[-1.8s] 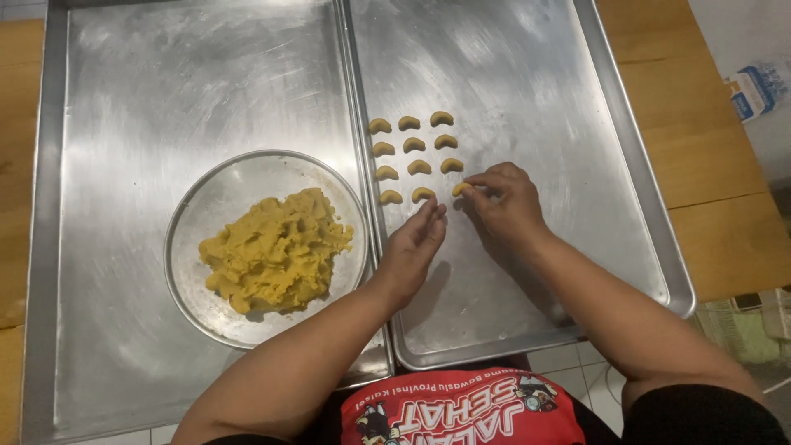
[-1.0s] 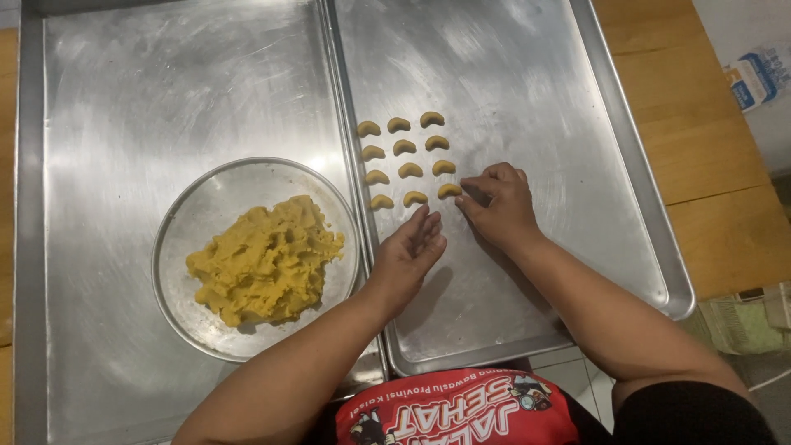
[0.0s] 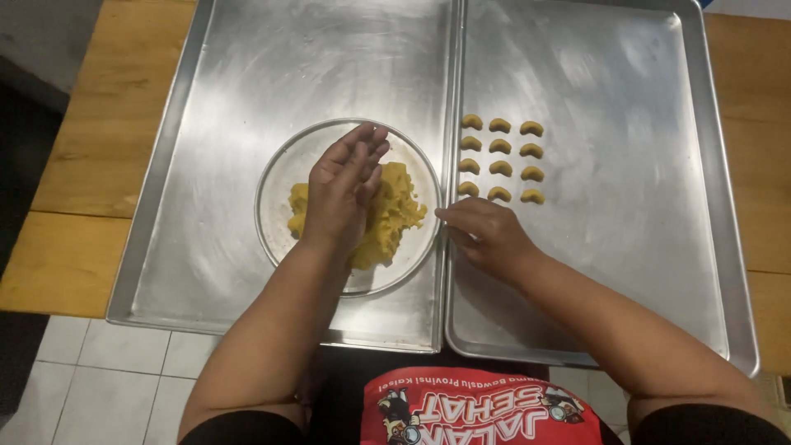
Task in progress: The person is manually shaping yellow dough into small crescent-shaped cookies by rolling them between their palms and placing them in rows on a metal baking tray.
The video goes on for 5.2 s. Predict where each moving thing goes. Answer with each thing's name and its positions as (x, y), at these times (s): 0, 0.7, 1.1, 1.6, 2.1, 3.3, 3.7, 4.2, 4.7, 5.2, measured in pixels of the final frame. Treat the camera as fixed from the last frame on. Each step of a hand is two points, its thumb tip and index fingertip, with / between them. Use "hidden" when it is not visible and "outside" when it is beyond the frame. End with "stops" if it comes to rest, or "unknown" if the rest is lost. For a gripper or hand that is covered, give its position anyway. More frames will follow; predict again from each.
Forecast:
small piece of yellow dough: hidden hidden (414, 180) (394, 212) (393, 210) (445, 229) hidden hidden hidden hidden
left hand: (362, 144)/(369, 124) (359, 151)/(363, 133) (367, 155)/(379, 137) (392, 169)/(428, 166) (387, 167)/(425, 158) (375, 174)/(451, 199) (471, 177)/(563, 199) (469, 183)/(552, 220) (466, 182)/(551, 218) (470, 183)/(548, 225)
right hand: (449, 225)/(437, 213) (397, 214)/(396, 207) (424, 172)/(414, 173) (396, 221)/(390, 215) (394, 215)/(388, 197) (475, 217)/(461, 132) (506, 222)/(532, 139) (463, 233)/(523, 156) (464, 247)/(521, 156) (462, 262)/(520, 162)

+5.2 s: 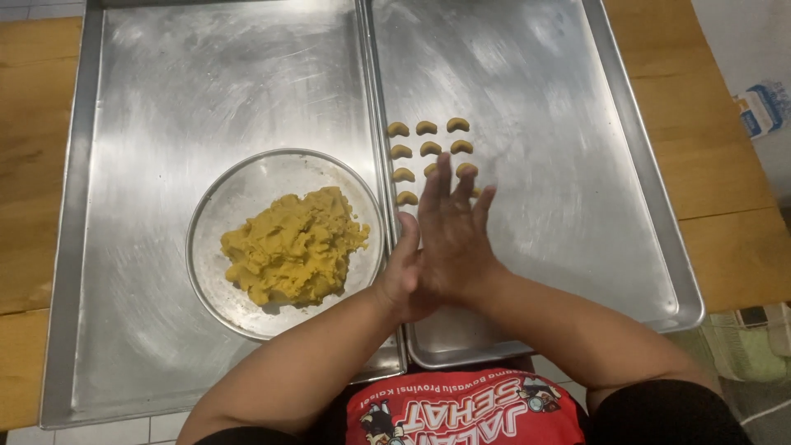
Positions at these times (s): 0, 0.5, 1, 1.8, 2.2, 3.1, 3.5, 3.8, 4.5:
left hand: (392, 204)/(482, 225) (389, 200)/(483, 222) (387, 201)/(477, 219) (375, 221)/(470, 217) (370, 211)/(466, 203) (376, 343)/(399, 202) (386, 207)/(481, 219) (373, 213)/(477, 217) (384, 215)/(481, 227)
right hand: (399, 286)/(434, 175) (398, 279)/(433, 174) (402, 273)/(434, 170) (422, 266)/(447, 167) (403, 324)/(418, 213) (394, 324)/(415, 210) (399, 296)/(428, 177) (412, 305)/(434, 200) (411, 289)/(444, 174)

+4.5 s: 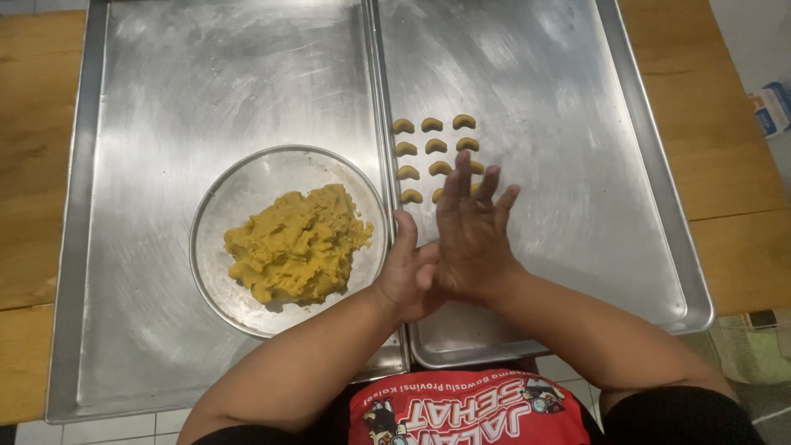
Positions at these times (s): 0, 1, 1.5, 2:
left hand: (389, 214)/(487, 227) (368, 209)/(477, 204) (378, 210)/(478, 211) (375, 220)/(475, 217)
right hand: (416, 290)/(450, 173) (426, 275)/(445, 181) (421, 276)/(449, 178) (420, 273)/(452, 171)

